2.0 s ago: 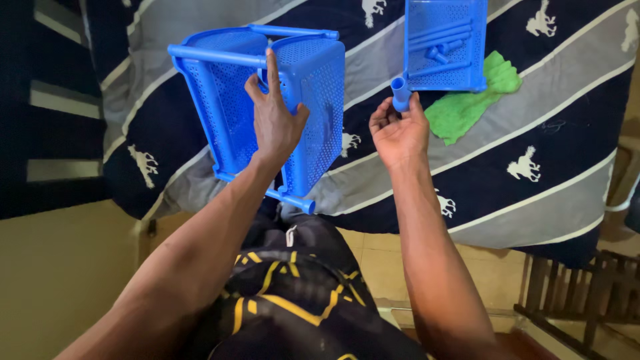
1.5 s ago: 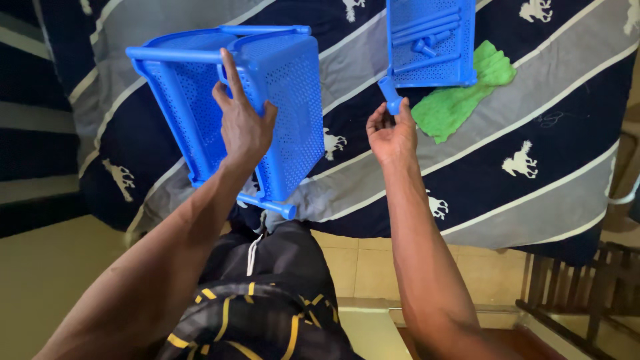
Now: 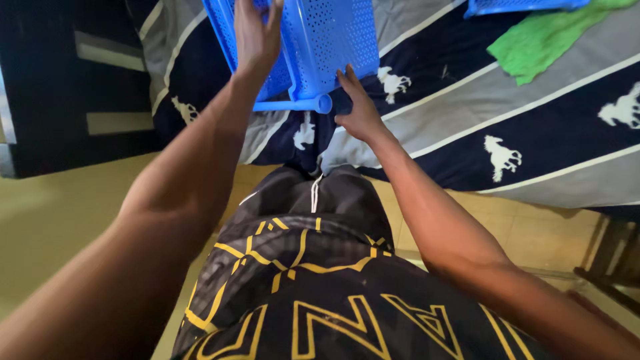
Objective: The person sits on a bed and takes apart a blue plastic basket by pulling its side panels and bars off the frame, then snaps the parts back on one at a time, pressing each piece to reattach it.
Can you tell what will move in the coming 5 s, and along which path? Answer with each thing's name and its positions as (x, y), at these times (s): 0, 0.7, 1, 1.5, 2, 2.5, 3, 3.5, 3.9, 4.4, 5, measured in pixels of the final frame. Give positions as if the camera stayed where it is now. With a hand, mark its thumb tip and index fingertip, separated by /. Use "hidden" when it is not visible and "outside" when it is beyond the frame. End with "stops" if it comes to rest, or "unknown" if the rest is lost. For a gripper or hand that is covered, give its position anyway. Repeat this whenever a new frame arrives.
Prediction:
blue plastic two-tier basket rack: (295, 42) (292, 19) (280, 73) (278, 71) (267, 40) (273, 101) (271, 103) (268, 105) (276, 104) (276, 101) (278, 108)
short blue plastic leg: (316, 104) (333, 4) outside outside (353, 8) (354, 40) (335, 53) (309, 58) (322, 55) (335, 64) (332, 72)
left hand: outside (305, 49)/(291, 25) (304, 30)/(292, 4) (310, 35)/(299, 32) outside (290, 53)/(305, 73) (235, 6)/(247, 7) (229, 13)/(239, 29) (240, 11)/(249, 26) (257, 8)/(262, 26) (256, 26)/(258, 40)
right hand: (337, 119)/(337, 68) (354, 47)/(367, 15) (341, 55)/(363, 11) (339, 49)/(367, 13) (329, 90)/(345, 43) (378, 9)/(361, 67) (337, 29)/(349, 67) (302, 37)/(328, 70) (311, 75)/(343, 74) (351, 27)/(341, 77) (331, 56)/(353, 85)

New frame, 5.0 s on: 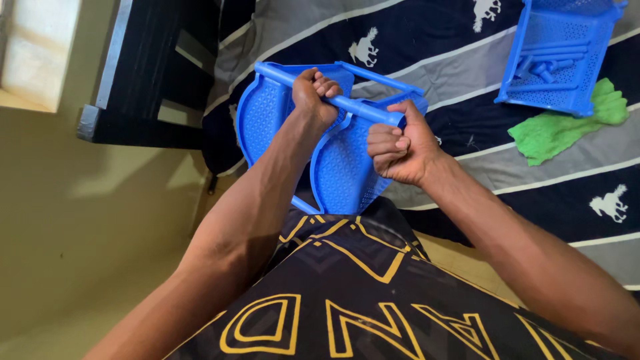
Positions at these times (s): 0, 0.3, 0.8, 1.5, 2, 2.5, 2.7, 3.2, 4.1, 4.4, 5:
short blue plastic leg: (388, 118) (382, 122) (382, 129) (394, 118) (396, 138) (399, 135) (408, 136) (399, 127) (400, 124) (406, 115) (404, 123)
left hand: (315, 65)/(315, 77) (311, 70)/(310, 80) (313, 72)/(318, 83) (347, 125)/(344, 123) (355, 128)/(359, 124) (356, 124)/(357, 120) (365, 122)/(366, 119) (364, 116)/(368, 113) (357, 117)/(363, 113) (362, 110)/(370, 105) (357, 113)/(363, 109)
right hand: (391, 105)/(404, 133) (381, 108)/(399, 135) (376, 115)/(399, 144) (396, 97)/(391, 133) (406, 123)/(404, 149) (410, 117)/(404, 145) (409, 132)/(416, 149) (410, 113)/(416, 130) (412, 113)/(415, 133) (413, 106)/(416, 130) (393, 125)/(409, 126)

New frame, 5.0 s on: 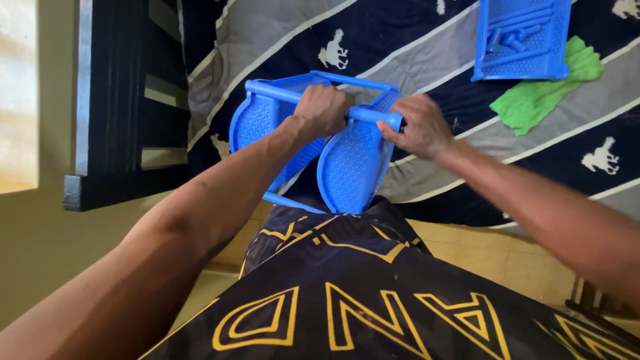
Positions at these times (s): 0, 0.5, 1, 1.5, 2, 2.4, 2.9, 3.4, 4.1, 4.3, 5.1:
right hand: (376, 124)/(393, 122) (386, 108)/(393, 126) (382, 124)/(395, 107) (383, 120)/(394, 115) (385, 113)/(388, 117) (387, 117)/(396, 110) (384, 122)/(399, 109) (379, 124)/(392, 112) (384, 117)/(390, 119) (386, 122)/(393, 115) (387, 122)/(396, 113)

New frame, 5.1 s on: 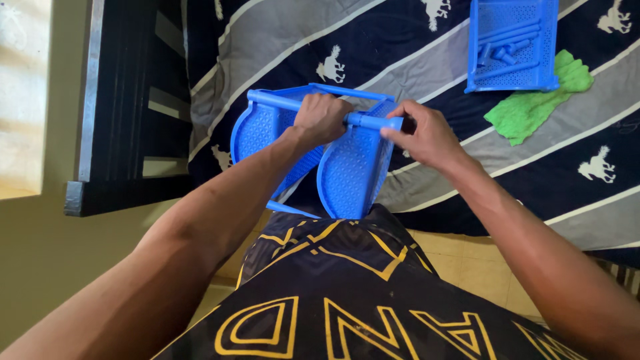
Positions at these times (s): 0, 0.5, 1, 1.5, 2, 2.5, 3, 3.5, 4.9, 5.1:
short blue plastic leg: (387, 123) (388, 124) (387, 122) (389, 123) (387, 126) (383, 136) (380, 127) (383, 132) (386, 125) (385, 124)
right hand: (383, 132)/(392, 123) (377, 137)/(394, 116) (388, 124)/(394, 120) (386, 134)/(395, 103) (378, 144)/(398, 112) (384, 122)/(394, 142) (382, 116)/(390, 137) (396, 113)/(391, 125) (378, 127)/(388, 121) (375, 130)/(380, 117)

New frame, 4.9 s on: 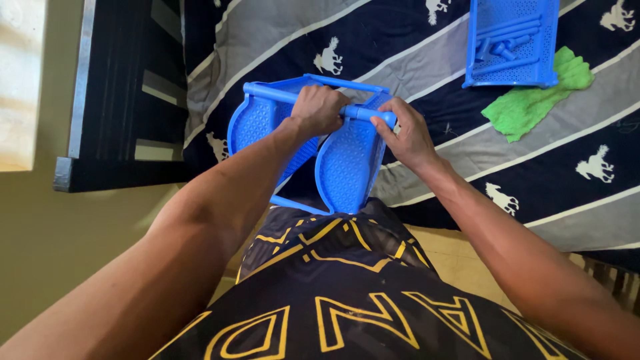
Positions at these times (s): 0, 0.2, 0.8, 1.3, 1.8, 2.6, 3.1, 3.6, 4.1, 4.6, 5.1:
short blue plastic leg: (381, 117) (381, 116) (372, 120) (376, 121) (379, 115) (375, 119) (382, 120) (366, 116) (386, 83) stops
left hand: (337, 117)/(346, 111) (336, 116)/(347, 109) (343, 117)/(351, 109) (345, 118)/(353, 109) (341, 114)/(349, 108) (340, 115)/(349, 108) (338, 115)/(347, 109) (339, 111)/(347, 105) (319, 120)/(326, 113) (315, 124)/(318, 91) (394, 159)/(400, 119)
right hand: (372, 119)/(383, 113) (369, 121)/(375, 108) (368, 127)/(375, 114) (376, 126)/(380, 114) (389, 118)/(394, 107) (386, 134)/(398, 90) (387, 125)/(409, 90) (383, 128)/(387, 112) (360, 113)/(364, 116) (362, 136)/(384, 112) (416, 114)/(406, 109)

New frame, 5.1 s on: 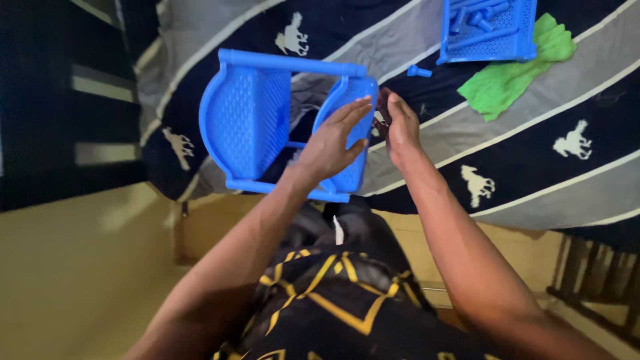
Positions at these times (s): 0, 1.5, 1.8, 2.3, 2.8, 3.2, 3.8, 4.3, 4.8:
blue plastic two-tier basket rack: (288, 125) (281, 88) (284, 87) (310, 81) (293, 93) (292, 110) (274, 91) (302, 128) (300, 127)
short blue plastic leg: (419, 72) (437, 61) hidden hidden hidden hidden hidden hidden hidden
left hand: (366, 146)/(370, 103) (344, 126)/(360, 87) (327, 94)/(356, 71) (327, 142)/(327, 117) (309, 66)/(296, 57) (283, 65)/(250, 39) (341, 145)/(333, 125) (318, 121)/(313, 98) (304, 100)/(279, 84)
right hand: (391, 94)/(381, 89) (448, 60)/(439, 63) (428, 65)/(418, 69) (376, 126)/(374, 112) (383, 73)/(391, 52) (352, 98)/(355, 73) (350, 107)/(353, 76) (347, 90)/(352, 67) (348, 89)/(358, 59)

